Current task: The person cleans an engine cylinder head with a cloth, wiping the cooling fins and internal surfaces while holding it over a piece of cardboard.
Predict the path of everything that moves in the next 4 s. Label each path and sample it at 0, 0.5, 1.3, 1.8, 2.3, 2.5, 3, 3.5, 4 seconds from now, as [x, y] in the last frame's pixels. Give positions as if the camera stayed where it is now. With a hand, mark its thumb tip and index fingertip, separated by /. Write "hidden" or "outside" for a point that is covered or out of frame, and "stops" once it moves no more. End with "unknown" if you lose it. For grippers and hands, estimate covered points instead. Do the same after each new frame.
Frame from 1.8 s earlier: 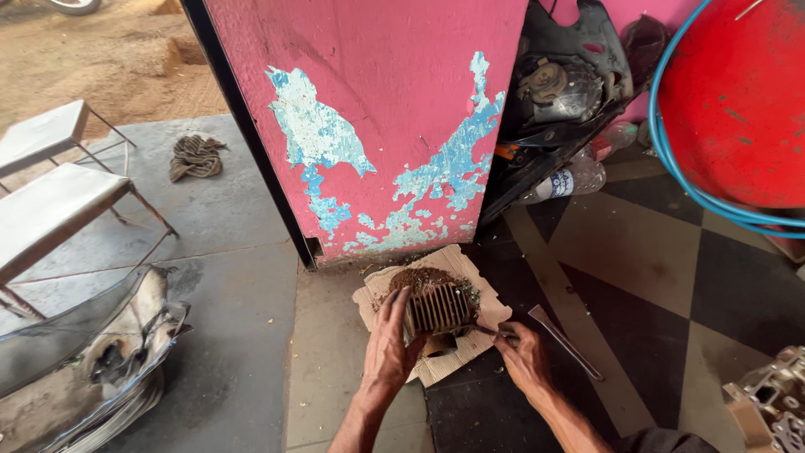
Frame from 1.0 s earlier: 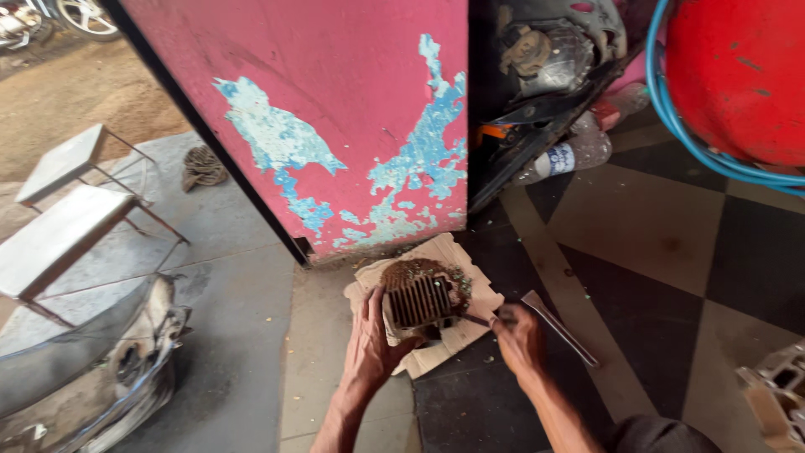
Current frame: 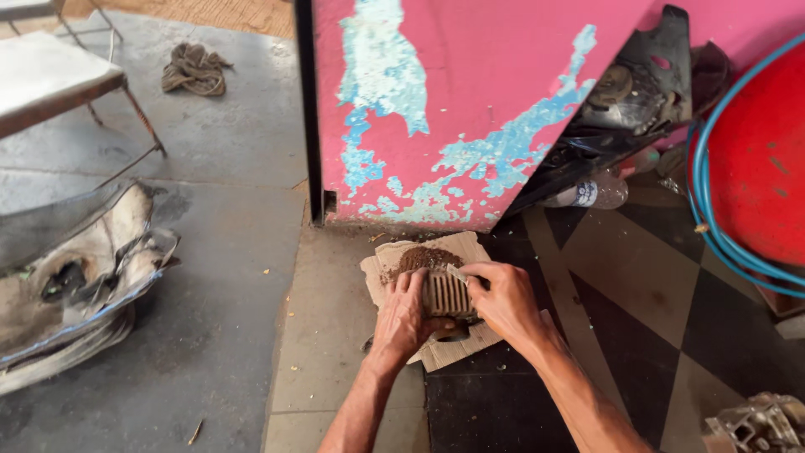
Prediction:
finned metal engine cylinder: [445, 296] [440, 295] [454, 293] [452, 294] [449, 292] [453, 293] [453, 293] [452, 267] [427, 268]
small thin metal scraper blade: [460, 274] hidden hidden hidden hidden hidden [476, 330] [492, 258] hidden
left hand: [450, 329]/[424, 267] [448, 329]/[426, 267] [441, 335]/[428, 272] [438, 334]/[426, 274] [441, 333]/[426, 272] [442, 334]/[425, 272] [440, 324]/[428, 264] [426, 290]/[424, 239] [429, 299]/[409, 241]
right hand: [470, 276]/[464, 265] [459, 288]/[453, 287] [466, 306]/[456, 301] [463, 311]/[453, 308] [466, 299]/[458, 295] [464, 305]/[454, 300] [494, 319]/[483, 312] [501, 272]/[491, 268] [443, 260]/[441, 264]

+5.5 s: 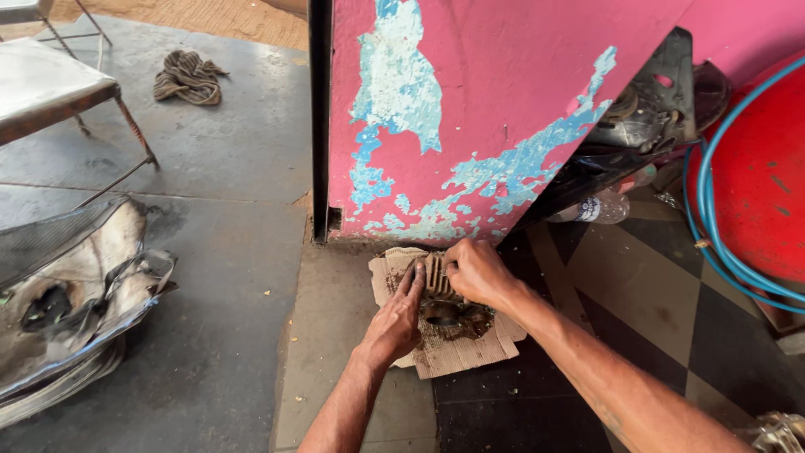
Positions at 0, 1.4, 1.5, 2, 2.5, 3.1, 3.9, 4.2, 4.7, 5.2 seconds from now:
right hand: [456, 268]/[450, 268] [461, 247]/[454, 253] [461, 261]/[456, 270] [461, 267]/[457, 272] [454, 258]/[449, 253] [450, 263]/[446, 257] [445, 274]/[435, 272] [449, 272]/[440, 279] [471, 256]/[467, 254] [458, 249]/[454, 247]

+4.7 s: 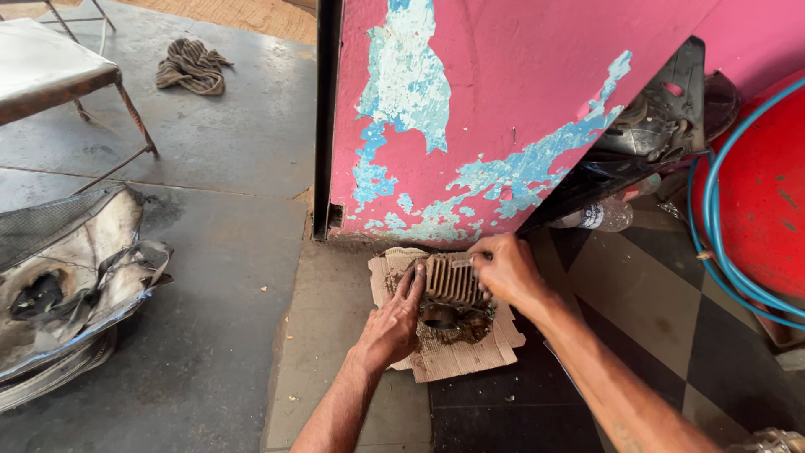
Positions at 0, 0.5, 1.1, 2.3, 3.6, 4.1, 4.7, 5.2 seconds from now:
finned metal engine cylinder: [449, 283] [441, 281] [443, 284] [439, 284] [438, 283] [437, 281] [432, 283] [431, 284]
right hand: [473, 259]/[469, 257] [460, 251]/[456, 249] [464, 261]/[457, 261] [457, 277]/[450, 269] [459, 265]/[452, 262] [451, 271]/[444, 275] [459, 262]/[448, 272] [456, 280]/[442, 282]

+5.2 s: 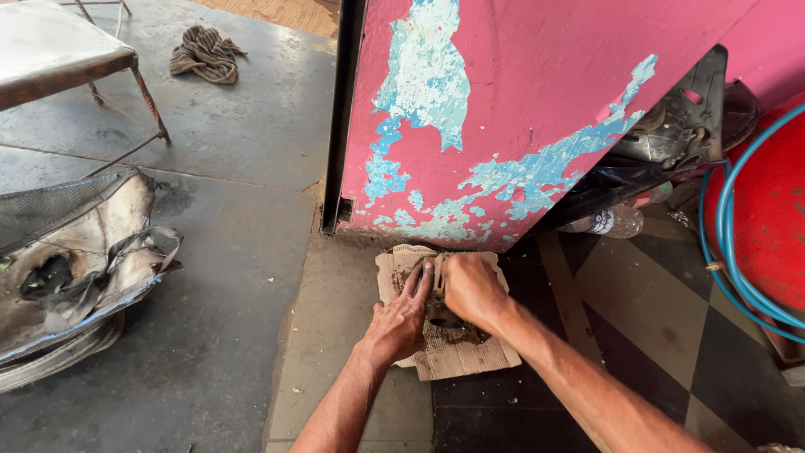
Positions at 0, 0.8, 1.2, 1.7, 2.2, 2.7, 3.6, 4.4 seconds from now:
finned metal engine cylinder: [440, 283] [456, 282] stops
small thin metal scraper blade: hidden [477, 269] [471, 261] hidden hidden hidden [456, 309] [479, 289]
right hand: [465, 280]/[450, 282] [488, 269]/[480, 265] [471, 259]/[465, 252] [466, 294]/[464, 303] [464, 292]/[465, 295] [466, 312]/[464, 310] [456, 318]/[457, 314] [492, 293]/[488, 286]

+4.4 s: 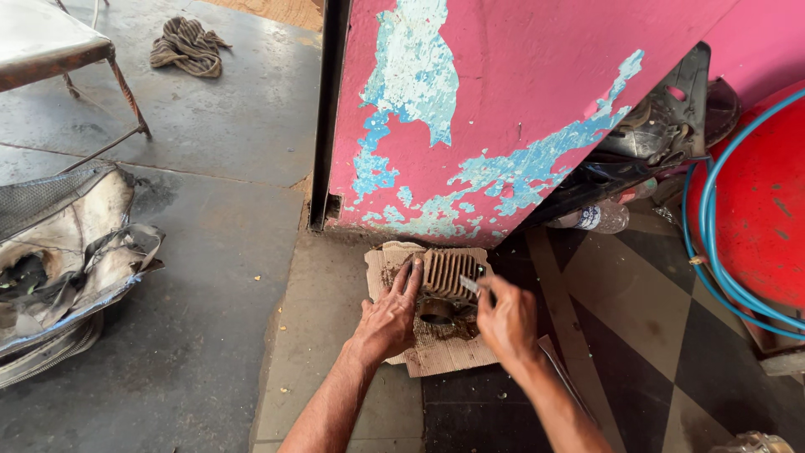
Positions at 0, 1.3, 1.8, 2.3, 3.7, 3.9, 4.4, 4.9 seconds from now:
finned metal engine cylinder: [448, 278] [448, 282] [441, 279] [450, 283] [464, 299] [453, 294] [453, 287] [468, 308]
small thin metal scraper blade: [470, 286] hidden hidden [520, 335] [471, 381] [450, 345] [472, 371] [489, 358]
left hand: [401, 332]/[415, 259] [406, 334]/[416, 261] [404, 333]/[417, 258] [406, 314]/[412, 258] [427, 350]/[407, 296] [438, 326]/[417, 267] [428, 297]/[450, 244] [447, 334]/[469, 289]
right hand: [483, 289]/[479, 283] [477, 266]/[465, 258] [466, 278]/[445, 275] [524, 345]/[522, 334] [471, 392]/[471, 380] [451, 363]/[449, 352] [475, 380]/[473, 366] [490, 373]/[488, 357]

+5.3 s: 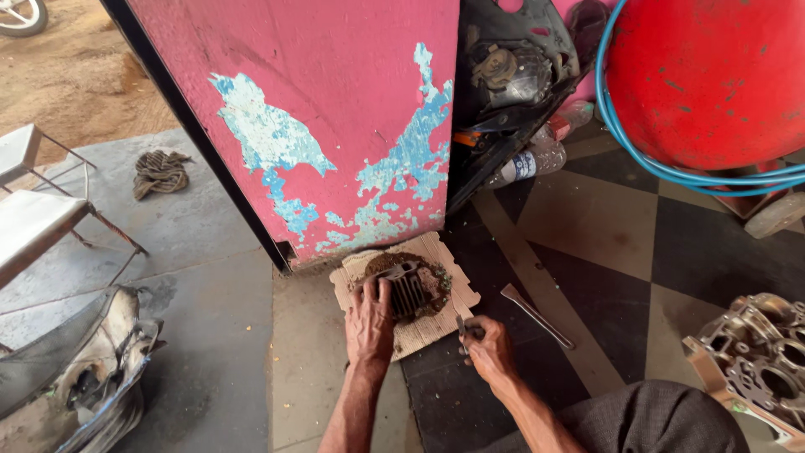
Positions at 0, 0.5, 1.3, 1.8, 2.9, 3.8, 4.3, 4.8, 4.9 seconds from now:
small thin metal scraper blade: [462, 330] [467, 339] [469, 348] [470, 353] [470, 353] [483, 353] [489, 354] [457, 323] [445, 325]
left hand: [382, 320]/[383, 283] [372, 336]/[380, 292] [361, 296]/[356, 316] [374, 288]/[364, 290] [376, 286]/[376, 283] [422, 321]/[355, 308] [414, 322]/[360, 286] [412, 326]/[358, 288] [408, 326]/[359, 287]
right hand: [464, 337]/[462, 327] [471, 346]/[469, 340] [398, 294]/[413, 285] [401, 282]/[407, 269] [463, 330]/[487, 317] [486, 363]/[499, 362] [501, 371]/[504, 372] [459, 332]/[459, 337] [448, 333]/[448, 320]

